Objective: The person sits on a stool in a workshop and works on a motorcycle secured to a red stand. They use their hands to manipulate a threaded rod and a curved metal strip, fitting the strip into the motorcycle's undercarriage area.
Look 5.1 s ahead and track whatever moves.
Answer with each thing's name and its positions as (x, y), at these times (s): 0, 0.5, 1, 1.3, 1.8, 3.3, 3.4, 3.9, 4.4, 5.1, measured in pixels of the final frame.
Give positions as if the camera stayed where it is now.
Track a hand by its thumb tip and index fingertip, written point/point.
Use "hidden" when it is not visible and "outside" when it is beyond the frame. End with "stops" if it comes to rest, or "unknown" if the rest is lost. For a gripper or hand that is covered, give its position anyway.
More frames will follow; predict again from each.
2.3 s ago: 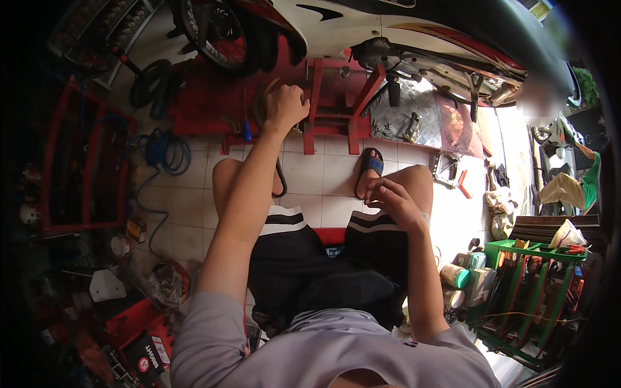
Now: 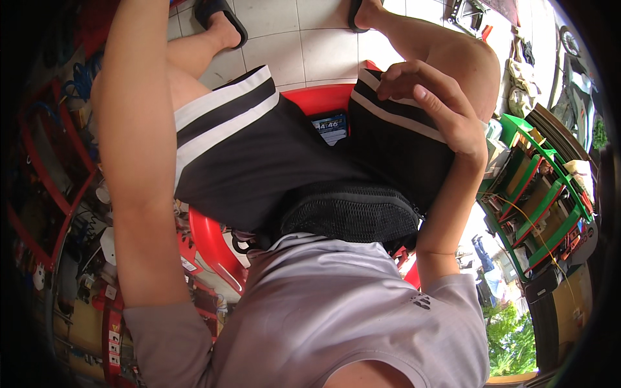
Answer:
right hand: (413, 87)/(389, 82) (415, 83)/(390, 80) (412, 83)/(388, 78) (408, 78)/(386, 72) outside outside outside outside stops

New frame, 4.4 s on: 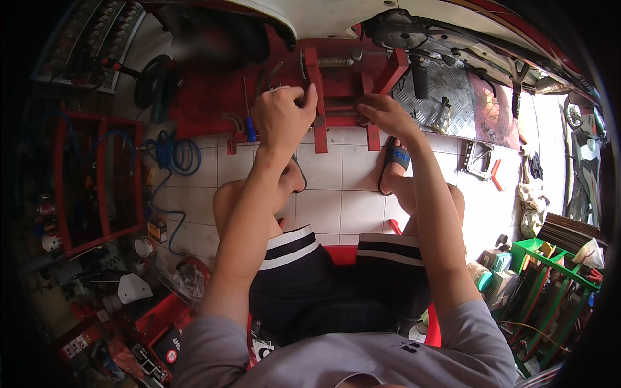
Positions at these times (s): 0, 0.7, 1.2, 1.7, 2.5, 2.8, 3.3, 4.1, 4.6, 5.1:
threaded steel rod with lobed hand knob: hidden hidden hidden hidden (297, 129) (302, 127) (347, 125) (424, 65) (414, 69) (417, 67)
left hand: (309, 92)/(302, 78) (308, 87)/(302, 72) (307, 87)/(302, 62) (309, 89)/(297, 59) (299, 136)/(303, 127) (300, 128)/(303, 124) (353, 115)/(351, 110) (392, 81)/(380, 56) (389, 74)/(383, 57) (401, 74)/(400, 47)
right hand: (360, 106)/(357, 107) (360, 106)/(357, 107) (360, 107)/(358, 106) (358, 104)/(356, 103) (362, 124)/(362, 121) (363, 124)/(360, 121) (343, 136)/(339, 104) (443, 56)/(438, 54) (436, 60)/(422, 57) (445, 56)/(426, 67)

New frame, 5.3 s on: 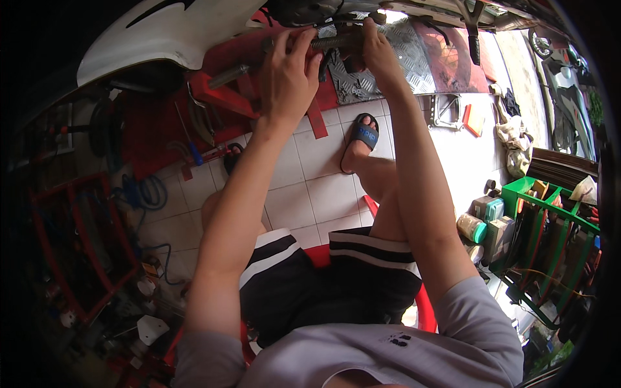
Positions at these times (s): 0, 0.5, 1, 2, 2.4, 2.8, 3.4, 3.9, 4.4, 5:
threaded steel rod with lobed hand knob: (337, 42) (325, 50) (332, 47) (331, 47) (335, 48) (334, 48) (335, 48) (335, 49) (340, 49) (347, 47)
left hand: (319, 55)/(314, 30) (306, 62)/(304, 43) (314, 59)/(309, 41) (318, 56)/(307, 42) (320, 59)/(306, 33) (324, 58)/(314, 36) (323, 55)/(315, 41) (316, 65)/(296, 31) (318, 65)/(298, 37) (320, 63)/(301, 36)
right hand: (366, 15)/(350, 42) (351, 31)/(342, 45) (357, 34)/(346, 49) (356, 37)/(348, 44) (360, 48)/(350, 38) (358, 43)/(350, 38) (361, 29)/(353, 55) (363, 27)/(353, 55) (366, 36)/(360, 58) (366, 38)/(360, 49)

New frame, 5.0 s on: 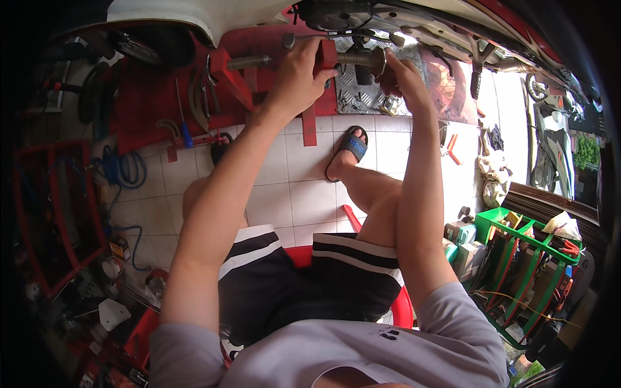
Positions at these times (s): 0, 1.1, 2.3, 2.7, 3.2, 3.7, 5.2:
left hand: (338, 69)/(327, 40) (336, 68)/(326, 41) (337, 69)/(325, 41) (336, 68)/(326, 40) (338, 69)/(327, 38) (338, 69)/(326, 39) (339, 74)/(343, 49)
right hand: (382, 55)/(372, 64) (386, 50)/(381, 45) (382, 51)/(380, 42) (381, 52)/(379, 40) (381, 55)/(382, 44) (385, 49)/(385, 36) (382, 47)/(371, 49)

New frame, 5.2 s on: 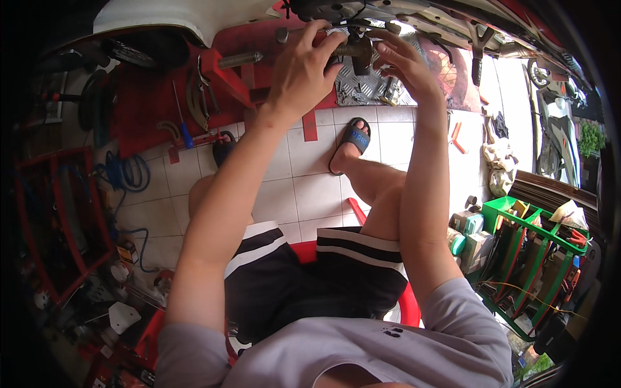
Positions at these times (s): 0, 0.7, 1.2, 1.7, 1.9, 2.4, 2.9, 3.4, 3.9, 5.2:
left hand: (338, 65)/(340, 39) (340, 60)/(341, 30) (317, 60)/(315, 27) (305, 55)/(306, 42) (303, 50)/(302, 45) (308, 46)/(305, 46) (316, 61)/(312, 40) (312, 61)/(309, 39) (309, 60)/(307, 40) (305, 50)/(302, 46)
right hand: (381, 36)/(370, 38) (370, 50)/(365, 32) (374, 40)/(368, 36) (381, 36)/(371, 39) (381, 37)/(371, 38) (369, 50)/(360, 38) (374, 40)/(372, 37) (369, 46)/(372, 23) (377, 40)/(375, 30) (369, 56)/(364, 28)

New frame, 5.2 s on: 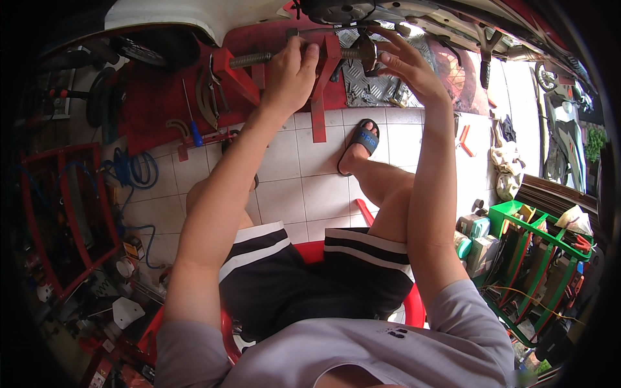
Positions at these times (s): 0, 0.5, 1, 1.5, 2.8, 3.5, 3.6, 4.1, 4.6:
left hand: (314, 51)/(312, 47) (320, 56)/(317, 47) (324, 64)/(318, 46) (314, 58)/(313, 50) (320, 60)/(320, 51) (314, 48)/(317, 49) (318, 51)/(320, 50) (330, 61)/(319, 45) (333, 65)/(309, 41)
right hand: (379, 59)/(373, 30) (374, 47)/(367, 33) (383, 41)/(374, 35) (380, 42)/(374, 46) (373, 44)/(367, 33) (376, 51)/(371, 35) (373, 53)/(365, 34) (367, 58)/(365, 28) (374, 52)/(364, 62)

